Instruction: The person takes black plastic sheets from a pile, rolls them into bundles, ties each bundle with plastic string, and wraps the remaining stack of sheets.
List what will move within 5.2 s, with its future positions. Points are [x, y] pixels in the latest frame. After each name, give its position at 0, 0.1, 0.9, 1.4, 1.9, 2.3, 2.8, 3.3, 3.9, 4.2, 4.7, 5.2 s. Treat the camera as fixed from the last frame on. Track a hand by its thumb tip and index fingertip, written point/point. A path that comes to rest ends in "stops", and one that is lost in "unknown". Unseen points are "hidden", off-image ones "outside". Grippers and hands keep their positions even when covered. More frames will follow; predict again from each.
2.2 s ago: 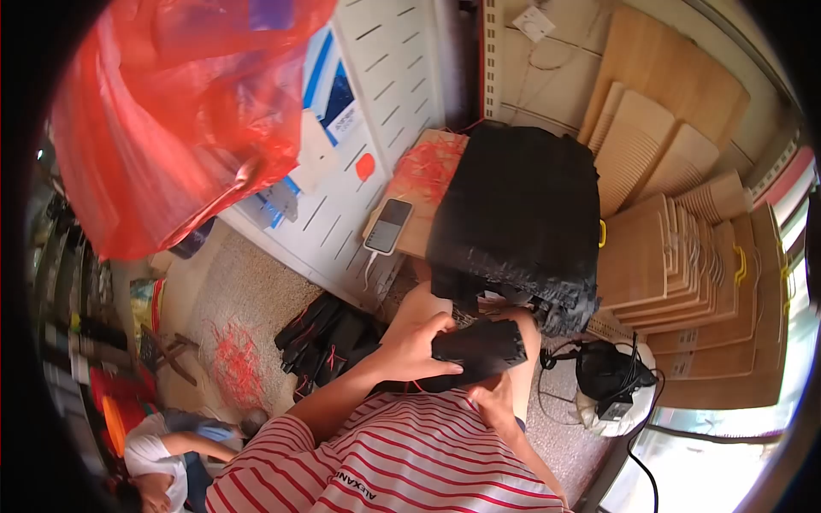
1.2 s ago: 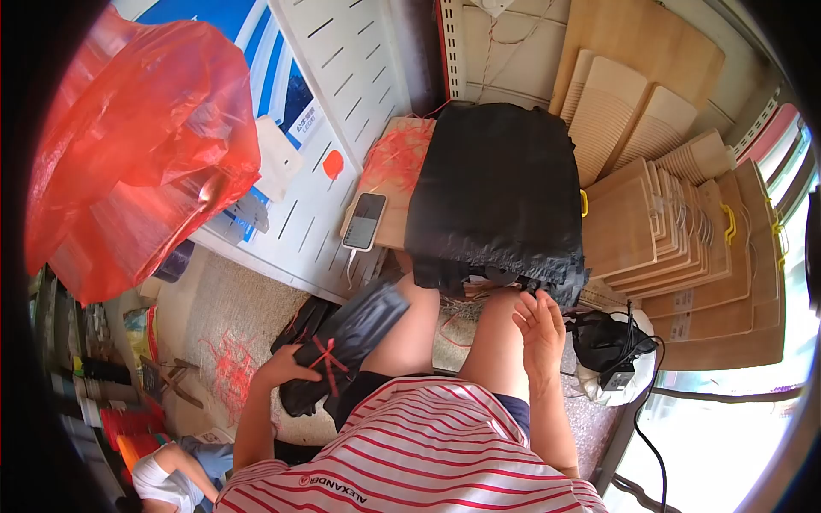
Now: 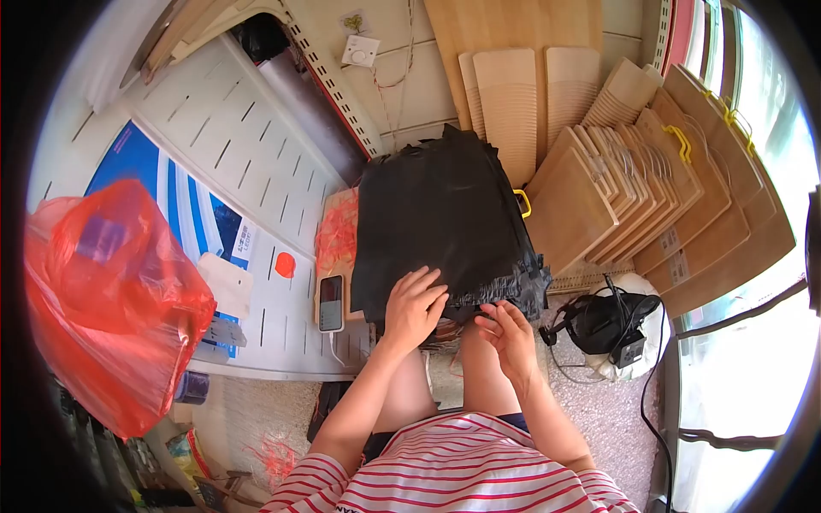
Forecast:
batch of black plastic sheets: [439, 221] [439, 221] [435, 221] [428, 229] [431, 231] [431, 231] [436, 256] [438, 282] [435, 311] [439, 311] stops
left hand: [447, 297]/[441, 286] [454, 304]/[444, 290] [442, 271]/[436, 266] [451, 276]/[446, 272] [457, 269]/[450, 261] [457, 297]/[459, 277] [423, 352]/[436, 341] [360, 352]/[401, 334] [349, 366]/[355, 341] [351, 361]/[356, 338] [359, 366]/[360, 338] [364, 372]/[361, 339]
right hand: [503, 307]/[496, 304] [501, 307]/[496, 303] [500, 294]/[484, 288] [510, 281]/[488, 282] [497, 268]/[492, 275] [484, 289]/[484, 295] [498, 281]/[474, 279] [460, 327]/[460, 316] [525, 271]/[519, 267] [531, 276]/[534, 275] [528, 272]/[535, 264] [530, 271]/[544, 247]

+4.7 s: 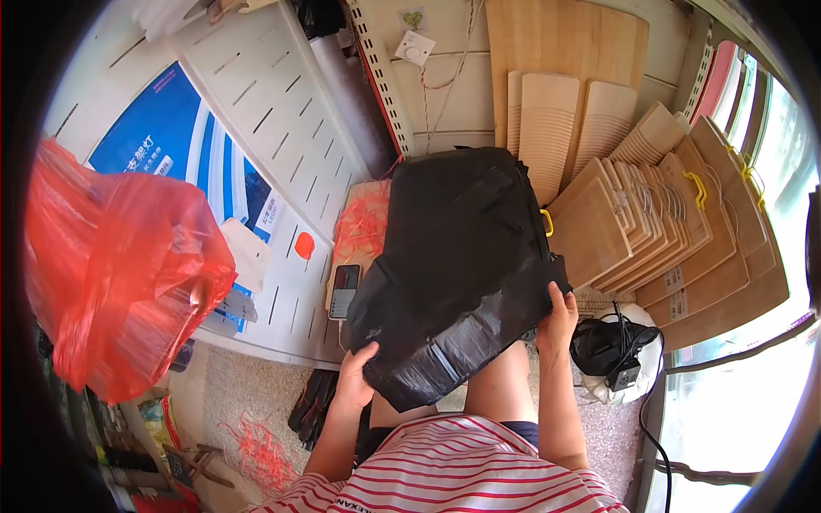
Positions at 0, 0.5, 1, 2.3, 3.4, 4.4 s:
batch of black plastic sheets: [452, 318] [451, 317] [445, 317] [436, 318] [437, 306] [441, 310]
left hand: [375, 357]/[378, 330] [379, 365]/[379, 331] [371, 365]/[374, 331] [360, 343]/[369, 330] [354, 342]/[369, 332] [355, 336]/[366, 325]
right hand: [550, 288]/[557, 282] [551, 288]/[567, 267] [555, 279]/[559, 273] [499, 258]/[500, 243] [492, 209]/[490, 197] [536, 284]/[552, 292]

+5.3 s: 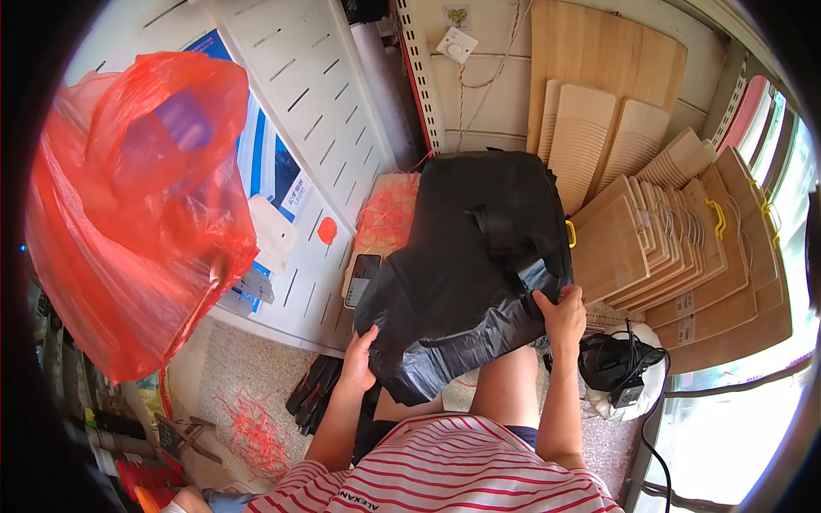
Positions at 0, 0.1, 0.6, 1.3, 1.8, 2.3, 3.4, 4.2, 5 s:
batch of black plastic sheets: [459, 308] [460, 308] [461, 302] [484, 268] [475, 268] [467, 262] [460, 273] [445, 273] [459, 266]
left hand: [374, 327]/[383, 315] [374, 326]/[382, 314] [379, 306]/[379, 288] [492, 274]/[486, 237] [517, 276]/[511, 262] [487, 311]/[479, 298] [507, 331]/[506, 324] [399, 303]/[398, 294] [483, 315]/[473, 305]
right hand: [537, 295]/[566, 292] [535, 299]/[561, 295] [550, 298]/[555, 297] [557, 305]/[563, 298] [540, 310]/[552, 281] [506, 317]/[506, 292] [499, 283]/[504, 298] [448, 237]/[454, 229] [499, 215]/[495, 216]

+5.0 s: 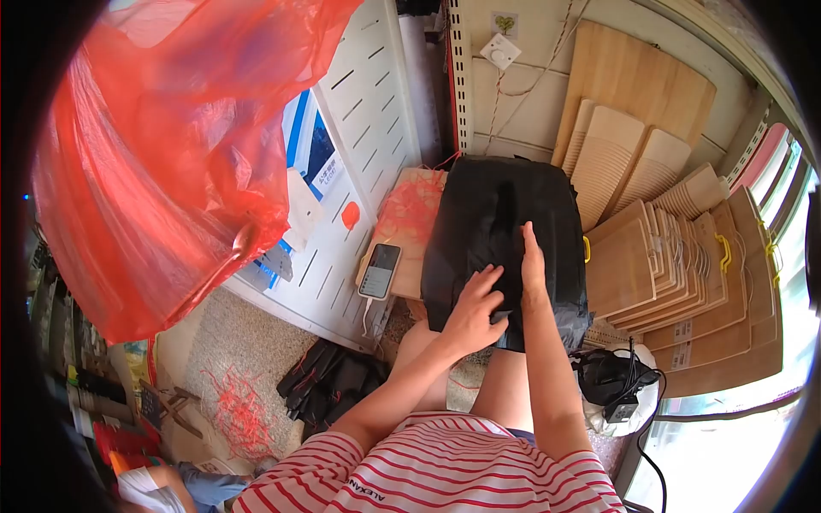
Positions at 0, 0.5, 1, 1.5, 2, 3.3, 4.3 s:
batch of black plastic sheets: [485, 267] [495, 275] [507, 278] [533, 273] [540, 279] [535, 320] [534, 319]
left hand: [503, 317]/[495, 306] [514, 358]/[512, 337] [481, 323]/[474, 312] [533, 338]/[535, 299] [547, 345]/[548, 308] [486, 340]/[492, 346] [501, 324]/[511, 319]
right hand: [529, 222]/[521, 223] [493, 259]/[502, 236] [530, 260]/[530, 247] [538, 256]/[530, 251] [536, 278]/[536, 265] [554, 306]/[552, 298] [545, 327]/[532, 315]

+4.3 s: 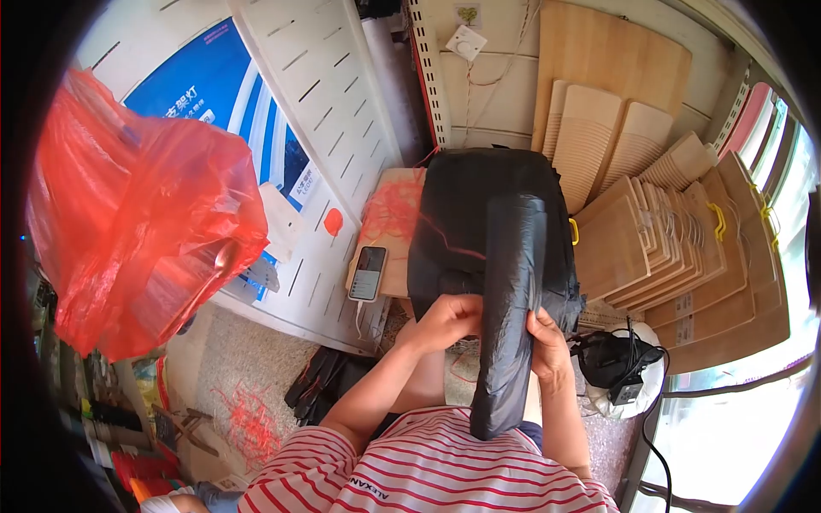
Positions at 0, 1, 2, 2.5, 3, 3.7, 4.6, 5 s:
batch of black plastic sheets: [511, 308] [519, 284] stops
red plastic string: [462, 251] [482, 273] [518, 277] [522, 277] [526, 277] [515, 276] [502, 265] [499, 263]
left hand: [483, 316]/[494, 309] [462, 275]/[467, 260] [315, 292]/[470, 185] [317, 272]/[475, 168] [313, 258]/[477, 147] [454, 222]/[482, 215] [465, 265]/[466, 262] [457, 251]/[453, 248]
right hand: [530, 315]/[516, 303] [559, 245]/[566, 242] [517, 266]/[509, 265] [517, 262]/[508, 261] [521, 263]/[511, 254] [517, 275]/[514, 268] [536, 249]/[532, 260] [517, 258]/[520, 257]

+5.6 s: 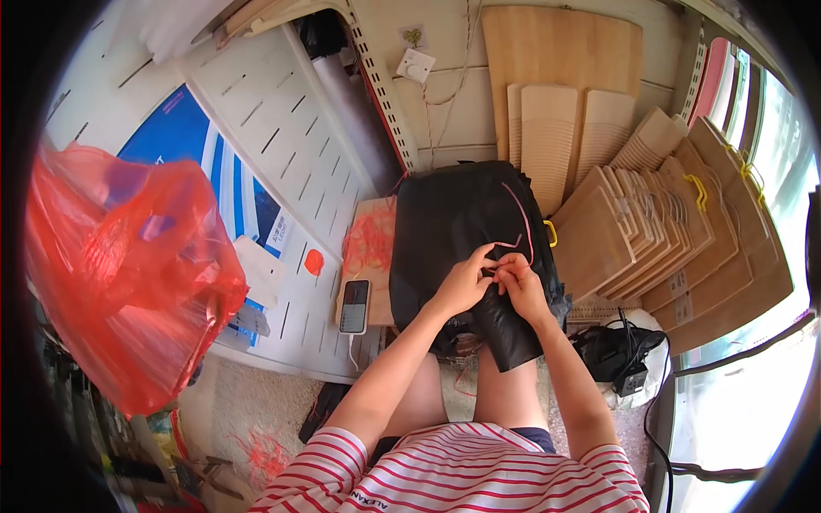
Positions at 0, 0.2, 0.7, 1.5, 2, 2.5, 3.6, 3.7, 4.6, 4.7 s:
batch of black plastic sheets: [498, 301] [498, 301] [498, 301] [498, 301] [498, 301] [492, 295] [424, 353] [397, 360] hidden hidden
red plastic string: [500, 263] [493, 274] [499, 275] [500, 272] [497, 276] [490, 279] [442, 393] [425, 391] hidden hidden
left hand: [491, 277]/[494, 248] [488, 277]/[483, 247] [495, 281]/[495, 251] [493, 278]/[481, 252] [488, 270]/[488, 266] [460, 286]/[453, 268] [452, 377]/[443, 349] [401, 367]/[398, 341] [359, 395]/[347, 389] [372, 371]/[362, 362]
right hand: [502, 272]/[496, 268] [500, 276]/[494, 273] [503, 273]/[498, 269] [505, 273]/[505, 259] [503, 267]/[508, 266] [496, 285]/[517, 278] [447, 383]/[453, 339] [447, 388]/[464, 335] [551, 319]/[558, 309] [542, 315]/[553, 307]

